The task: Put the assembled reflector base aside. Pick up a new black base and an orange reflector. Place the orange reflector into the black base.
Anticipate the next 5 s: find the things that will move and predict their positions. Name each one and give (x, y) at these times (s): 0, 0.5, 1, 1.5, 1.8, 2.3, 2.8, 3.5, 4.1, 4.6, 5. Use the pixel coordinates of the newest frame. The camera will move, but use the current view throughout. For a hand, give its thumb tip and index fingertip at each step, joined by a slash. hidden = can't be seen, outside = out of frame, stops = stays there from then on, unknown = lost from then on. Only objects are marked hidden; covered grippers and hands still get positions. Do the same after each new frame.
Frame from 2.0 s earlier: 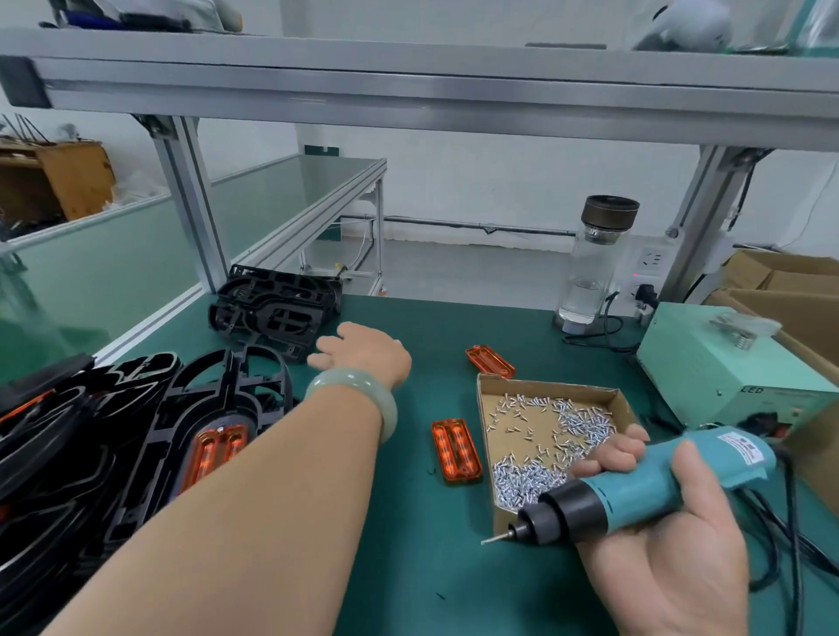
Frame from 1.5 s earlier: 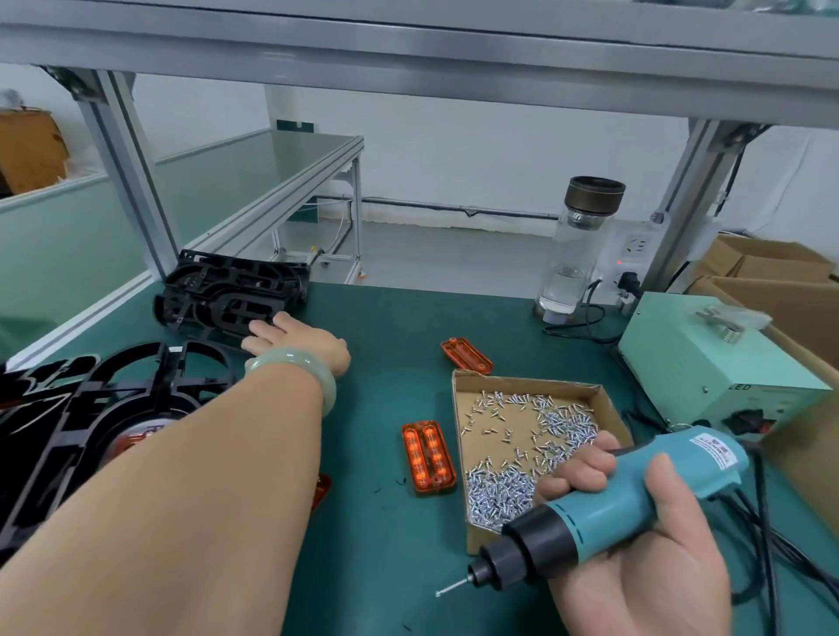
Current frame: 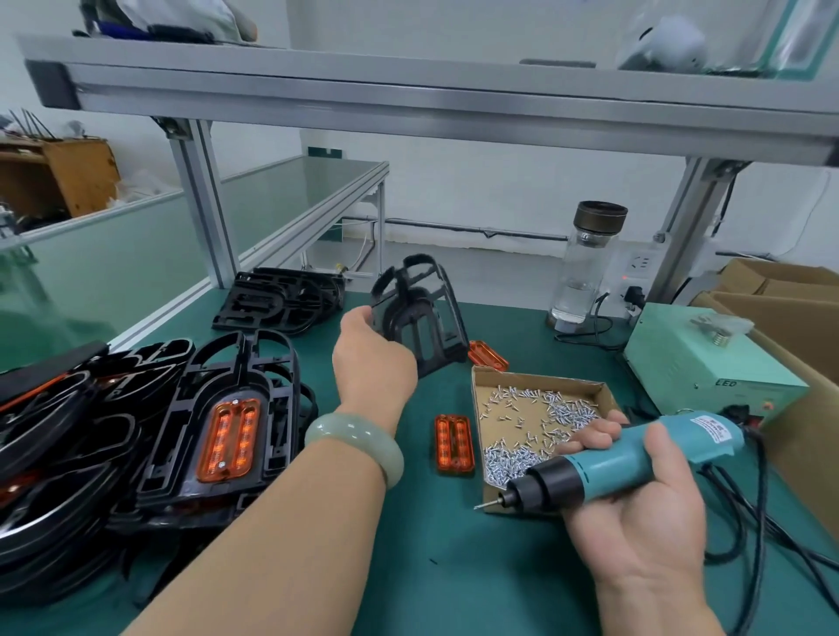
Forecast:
teal electric screwdriver: (616, 466) (654, 463) (662, 468) (652, 467) (645, 468) (642, 467) (639, 469) (636, 468) (635, 468) (638, 466) (627, 466)
black plastic base: (419, 315) (476, 458) (469, 576) (467, 569) stops
orange reflector: (335, 467) (335, 467) (335, 467) (335, 467) (381, 454) (407, 436) (419, 460) (438, 568) stops
left hand: (382, 353)/(362, 303) (409, 412)/(451, 357) (438, 499)/(489, 470) (415, 440)/(408, 404) (371, 445)/(373, 399) (419, 446)/(405, 382) (445, 476)/(437, 406) (457, 578)/(467, 556) (432, 543)/(446, 561) (455, 516)/(474, 498) (497, 444)/(517, 439)
right hand: (654, 423)/(619, 412) (698, 421)/(645, 396) (709, 424)/(655, 396) (696, 423)/(647, 399) (684, 423)/(637, 401) (677, 418)/(636, 403) (674, 423)/(632, 403) (671, 424)/(627, 402) (670, 423)/(626, 405) (672, 420)/(631, 404) (649, 413)/(618, 406)

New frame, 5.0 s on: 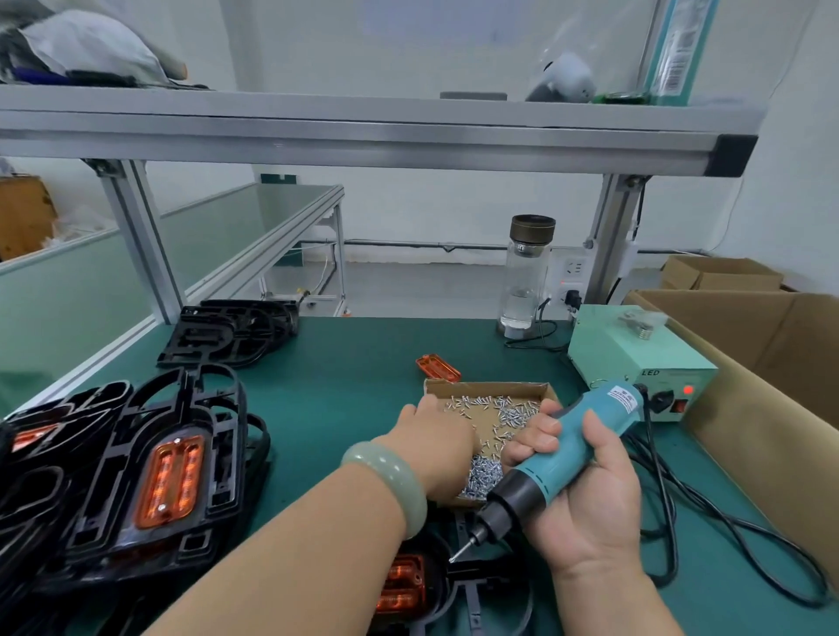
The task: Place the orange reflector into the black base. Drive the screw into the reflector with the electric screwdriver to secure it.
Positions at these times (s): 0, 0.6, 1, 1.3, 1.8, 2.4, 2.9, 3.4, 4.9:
teal electric screwdriver: (561, 459) (558, 459) (540, 457) (543, 458) (557, 466) (552, 465) (545, 464) (549, 463) (578, 433)
small silver screw: hidden hidden hidden hidden hidden (399, 507) (404, 507) (403, 508) (428, 547)
left hand: (450, 453)/(470, 447) (465, 394)/(483, 400) (378, 463)/(382, 431) (366, 515)/(358, 517) (366, 518)/(369, 502) (370, 512)/(390, 528) (374, 512)/(392, 529) (371, 518)/(383, 551) (390, 569)/(405, 563)
right hand: (575, 408)/(549, 404) (581, 415)/(546, 399) (558, 409)/(537, 401) (562, 409)/(546, 408) (559, 410)/(552, 415) (549, 410)/(551, 421) (541, 415)/(546, 414) (534, 420)/(549, 416) (520, 404)/(539, 409)

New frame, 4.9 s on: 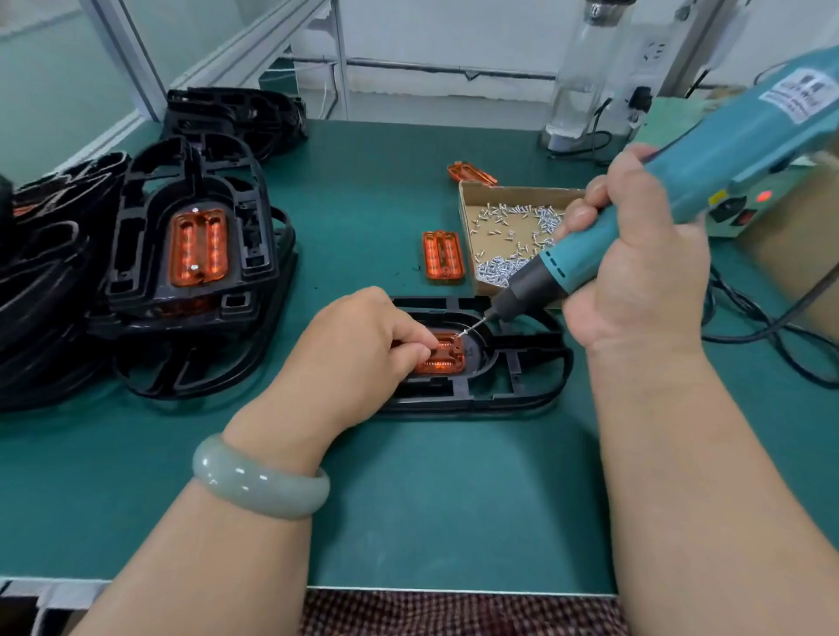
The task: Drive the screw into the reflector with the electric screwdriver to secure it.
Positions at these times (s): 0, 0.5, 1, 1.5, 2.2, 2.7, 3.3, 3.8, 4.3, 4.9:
teal electric screwdriver: (669, 190) (658, 180) (606, 122) (555, 103) (542, 104) (574, 112) (694, 159) (727, 189) (725, 203) (721, 204)
small silver screw: (460, 336) (462, 342) (459, 345) (458, 346) (456, 348) (458, 351) (459, 354) hidden hidden hidden
left hand: (429, 342)/(444, 338) (427, 337)/(442, 335) (427, 338)/(440, 333) (438, 342)/(449, 334) (439, 337)/(447, 330) (436, 341)/(447, 333) (438, 343)/(450, 335) (441, 299)/(450, 303) (518, 262)/(497, 257) (518, 154)/(527, 148)
right hand: (599, 162)/(625, 164) (573, 167)/(598, 158) (506, 157)/(524, 135) (460, 146)/(462, 126) (447, 164)/(459, 138) (462, 176)/(468, 142) (628, 131)/(631, 125) (685, 138)/(700, 151) (674, 158)/(687, 171) (672, 158)/(685, 171)

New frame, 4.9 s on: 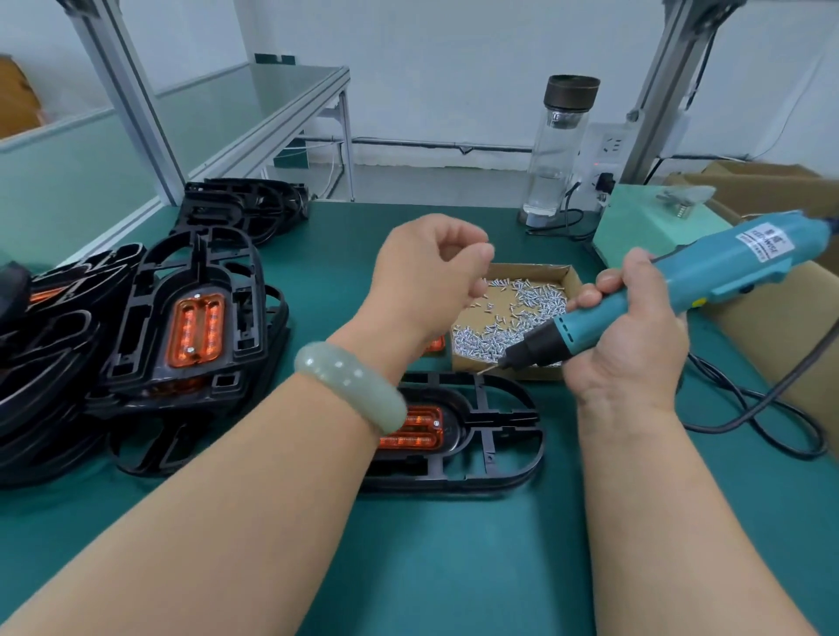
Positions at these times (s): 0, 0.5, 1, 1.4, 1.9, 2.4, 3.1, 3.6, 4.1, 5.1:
teal electric screwdriver: (662, 291) (628, 301) (593, 315) (580, 317) (575, 318) (578, 313) (572, 317) (578, 316) (602, 309) (598, 297)
black plastic base: (443, 433) (443, 433) (443, 433) (443, 433) (443, 433) (443, 433) (443, 433) (443, 433) (444, 433) (465, 441)
orange reflector: (409, 428) (409, 428) (409, 428) (409, 428) (409, 428) (409, 428) (409, 428) (409, 428) (404, 428) (444, 434)
small silver screw: hidden hidden hidden (418, 362) (421, 362) (424, 363) (419, 362) (416, 364) (431, 375) (428, 399)
left hand: (481, 247)/(487, 245) (387, 356)/(389, 345) (405, 362)/(410, 337) (416, 361)/(422, 346) (419, 363)/(428, 356) (417, 366)/(425, 373) (414, 361)/(424, 366) (417, 365)/(422, 356) (359, 373)/(378, 373) (450, 467)/(427, 354)
right hand: (616, 250)/(627, 263) (609, 249)/(606, 270) (595, 258)/(588, 279) (586, 260)/(578, 278) (582, 262)/(576, 281) (588, 259)/(580, 282) (571, 263)/(573, 283) (582, 262)/(578, 284) (586, 257)/(589, 284) (559, 255)/(567, 269)

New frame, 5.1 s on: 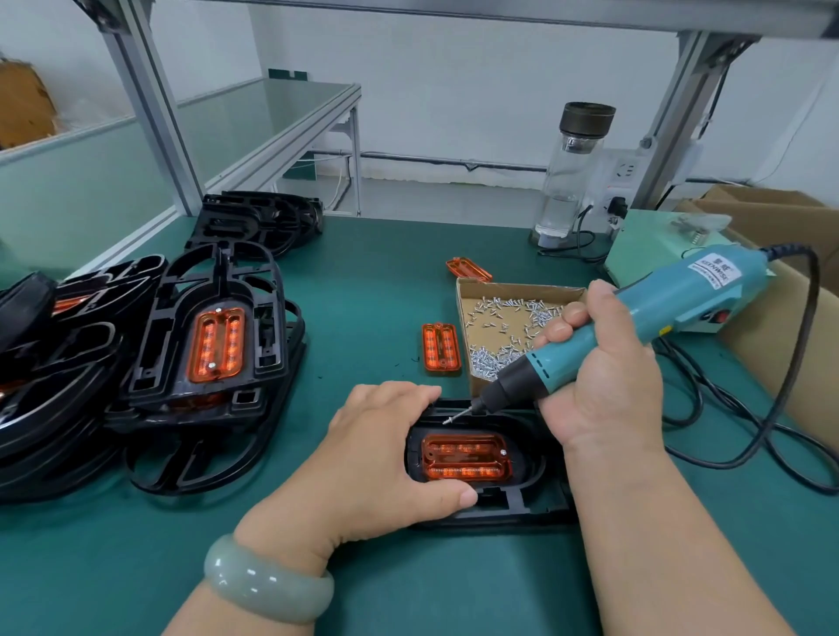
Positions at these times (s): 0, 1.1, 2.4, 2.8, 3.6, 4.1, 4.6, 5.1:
teal electric screwdriver: (623, 324) (595, 307) (509, 268) (493, 261) (502, 267) (643, 266) (641, 338) (641, 344)
black plastic base: (482, 464) (477, 464) (476, 466) (476, 467) (478, 469) (490, 466) (502, 470) (431, 432)
orange reflector: (464, 458) (467, 458) (467, 457) (468, 456) (470, 460) (468, 459) (480, 465) (402, 436)
small silver screw: (447, 421) (433, 453) (428, 455) (425, 457) (418, 457) (431, 456) hidden hidden
left hand: (472, 493)/(446, 374) (476, 489)/(443, 373) (477, 490)/(460, 420) (475, 490)/(465, 428) (474, 490)/(457, 448) (475, 493)/(462, 398) (496, 417)/(496, 374) (412, 344)/(403, 307)
right hand: (583, 280)/(591, 295) (534, 289)/(543, 287) (420, 313)/(422, 280) (412, 314)/(413, 290) (415, 324)/(416, 300) (572, 247)/(583, 239) (675, 280)/(645, 283) (678, 285)/(650, 282)

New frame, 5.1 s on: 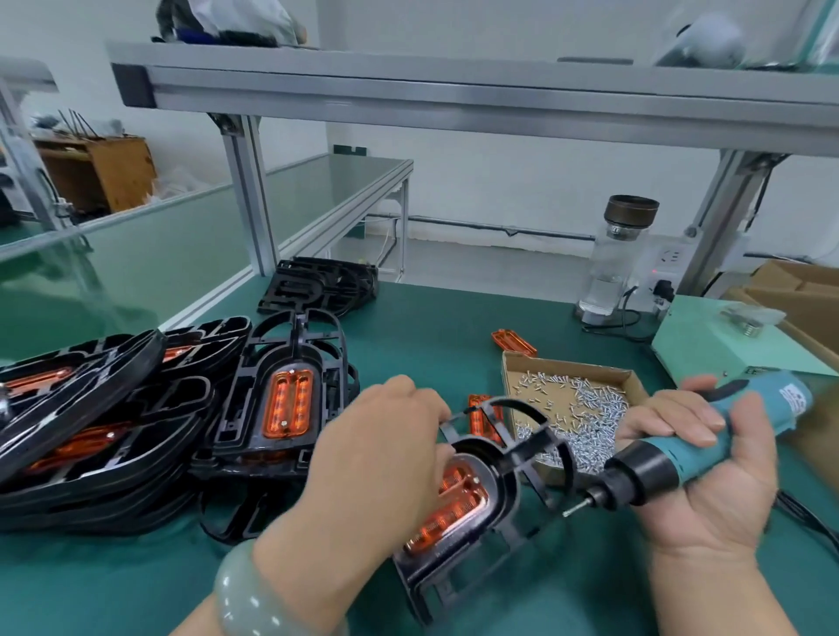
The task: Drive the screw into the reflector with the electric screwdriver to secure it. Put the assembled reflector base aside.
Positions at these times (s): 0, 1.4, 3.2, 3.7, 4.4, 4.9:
teal electric screwdriver: (695, 441) (654, 438) hidden hidden (640, 421) (669, 427)
black plastic base: (472, 505) (283, 355) (262, 352) stops
orange reflector: (442, 506) (277, 364) (258, 370) stops
black plastic base: hidden (336, 283) hidden hidden (413, 357) (436, 375)
left hand: (467, 420)/(460, 383) (276, 308)/(247, 304) unknown
right hand: (731, 386)/(702, 381) (685, 379)/(652, 378) unknown

